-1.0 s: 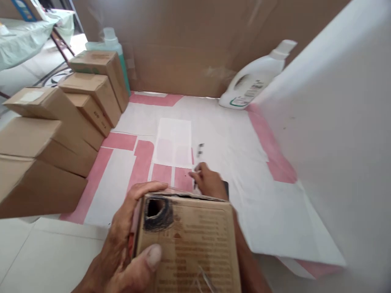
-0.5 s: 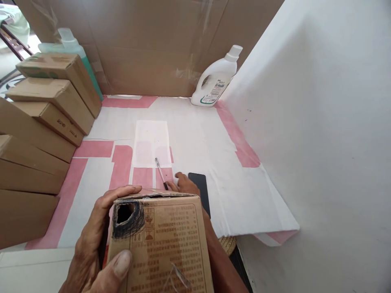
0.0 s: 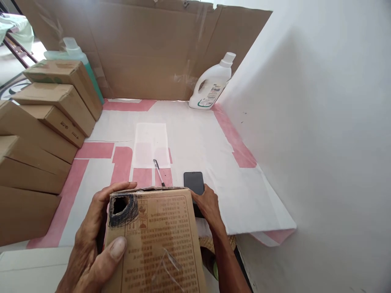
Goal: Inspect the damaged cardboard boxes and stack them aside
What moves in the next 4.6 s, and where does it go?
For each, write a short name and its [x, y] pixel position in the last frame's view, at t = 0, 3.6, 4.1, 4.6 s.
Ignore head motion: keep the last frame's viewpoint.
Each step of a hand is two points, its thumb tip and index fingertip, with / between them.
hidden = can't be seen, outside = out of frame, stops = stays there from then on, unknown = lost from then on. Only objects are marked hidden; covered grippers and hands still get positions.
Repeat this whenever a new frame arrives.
printed cardboard box with a hole and green pattern: [154, 248] [135, 246] [130, 213] [127, 193]
left hand: [127, 222]/[124, 184] [82, 214]/[97, 178] unknown
right hand: [186, 189]/[194, 188] [198, 177]/[202, 185] [184, 203]/[186, 182] [156, 176]/[153, 159]

